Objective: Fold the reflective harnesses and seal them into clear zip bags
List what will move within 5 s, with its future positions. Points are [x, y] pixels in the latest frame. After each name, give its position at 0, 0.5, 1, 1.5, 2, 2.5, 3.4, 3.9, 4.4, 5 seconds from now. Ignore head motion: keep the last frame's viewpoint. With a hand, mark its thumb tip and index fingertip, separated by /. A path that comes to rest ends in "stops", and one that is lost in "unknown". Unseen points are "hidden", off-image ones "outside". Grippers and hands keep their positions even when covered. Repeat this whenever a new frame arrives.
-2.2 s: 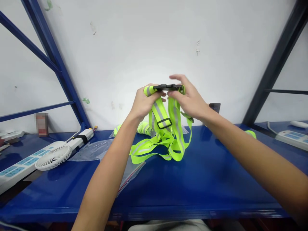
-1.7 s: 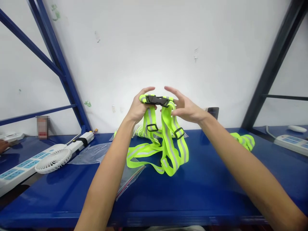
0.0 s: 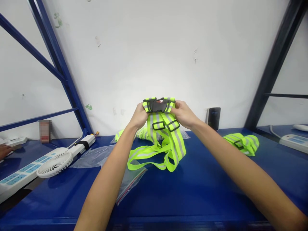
left hand: [160, 108]/[162, 102] [156, 109]/[157, 101] [162, 109]/[165, 104] [162, 111]/[162, 108] [160, 109]/[160, 104] [161, 108]/[164, 104] [164, 104]/[164, 103] [161, 105]/[158, 102] [161, 105]/[155, 99] [162, 107]/[157, 104]
right hand: [162, 108]/[159, 104] [164, 108]/[163, 105] [164, 109]/[160, 105] [164, 107]/[163, 104] [165, 108]/[164, 105] [172, 109]/[170, 101] [171, 110]/[175, 93] [167, 113]/[168, 94] [166, 106]/[171, 89] [172, 99]/[175, 97]

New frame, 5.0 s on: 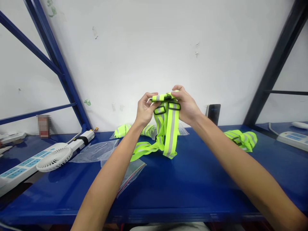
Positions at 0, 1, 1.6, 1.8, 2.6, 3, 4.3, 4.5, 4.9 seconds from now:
neon yellow reflective harness: [166, 123] [166, 118] [166, 119] [166, 120] [166, 117] [166, 121] [167, 120] [170, 118] [167, 121]
left hand: [162, 102]/[156, 100] [162, 108]/[160, 97] [162, 110]/[160, 101] [163, 104]/[162, 104] [163, 104]/[166, 100] [167, 109]/[169, 111] unknown
right hand: [172, 94]/[175, 92] [167, 104]/[168, 92] [168, 108]/[170, 97] [169, 107]/[168, 101] [171, 102]/[169, 101] [171, 110]/[174, 104] [175, 108]/[167, 98] [178, 108]/[171, 97] [174, 109]/[168, 99]

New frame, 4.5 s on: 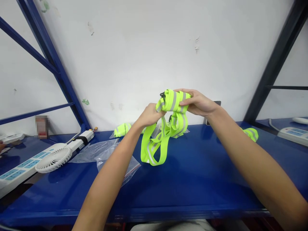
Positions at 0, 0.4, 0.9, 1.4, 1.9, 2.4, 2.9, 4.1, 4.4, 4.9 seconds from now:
neon yellow reflective harness: [171, 116] [167, 118] [167, 115] [168, 110] [167, 114] [168, 112] [174, 104] [174, 106] [176, 108] [178, 107]
right hand: [179, 105]/[171, 94] [175, 106]/[169, 96] [173, 104]/[168, 95] [173, 100]/[172, 89] [173, 103]/[169, 93] [171, 101]/[168, 89] [178, 94]/[180, 81] [179, 97]/[179, 85] [184, 98]/[184, 85] [183, 96]/[182, 84]

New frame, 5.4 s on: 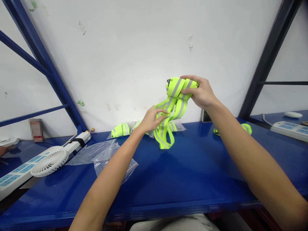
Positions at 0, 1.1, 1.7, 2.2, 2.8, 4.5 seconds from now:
neon yellow reflective harness: [175, 104] [172, 105] [167, 107] [178, 109] [184, 101] [165, 104]
left hand: [167, 116]/[169, 115] [171, 125]/[176, 118] [168, 122]/[168, 114] [173, 120]/[169, 121] [169, 124]/[174, 119] [176, 112]/[164, 100]
right hand: [181, 92]/[180, 80] [175, 99]/[172, 85] [171, 103]/[167, 90] [184, 97]/[182, 85] [190, 94]/[189, 82] [169, 98]/[164, 87]

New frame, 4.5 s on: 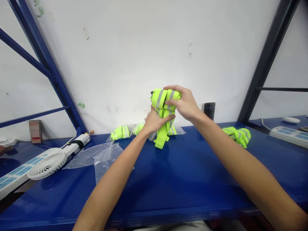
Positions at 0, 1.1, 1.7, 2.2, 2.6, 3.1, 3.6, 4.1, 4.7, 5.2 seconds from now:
neon yellow reflective harness: [164, 108] [153, 128] [148, 124] [148, 125] [148, 127] [154, 124] [156, 123] [156, 123] [154, 125] [153, 126]
left hand: [174, 115]/[163, 103] [152, 115]/[153, 114] [150, 121]/[143, 110] [149, 121]/[141, 115] [149, 123]/[144, 116] [148, 119]/[146, 112] [154, 127]/[154, 120] [154, 124]/[153, 117] [147, 122]/[150, 126] [151, 122]/[152, 118]
right hand: [168, 103]/[163, 91] [160, 127]/[149, 121] [153, 124]/[151, 111] [149, 119]/[150, 114] [148, 124]/[146, 118] [150, 118]/[151, 115] [156, 113]/[152, 111] [158, 112]/[156, 109] [155, 113]/[153, 111] [153, 115]/[153, 114]

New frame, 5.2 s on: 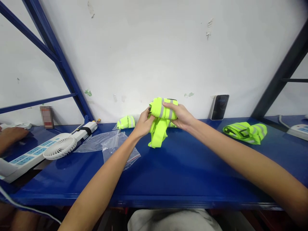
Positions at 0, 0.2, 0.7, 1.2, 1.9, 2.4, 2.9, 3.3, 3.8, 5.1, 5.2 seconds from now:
neon yellow reflective harness: [162, 116] [162, 116] [162, 116] [163, 117] [166, 111] [166, 112] [164, 113] [165, 116] [168, 123] [175, 143] [174, 143]
left hand: [159, 112]/[161, 108] [162, 116]/[162, 110] [156, 117]/[154, 113] [154, 110]/[155, 117] [155, 112]/[154, 120] [163, 115]/[156, 109] [159, 115]/[157, 121] [170, 120]/[170, 120] [177, 129]/[173, 123] unknown
right hand: [162, 104]/[162, 104] [162, 104]/[162, 103] [165, 103]/[162, 103] [165, 103]/[163, 104] [172, 98]/[168, 97] [170, 98]/[166, 97] [168, 100]/[164, 99] [167, 101]/[170, 101] [167, 114]/[169, 105] [183, 147]/[175, 137] [183, 147]/[175, 135]

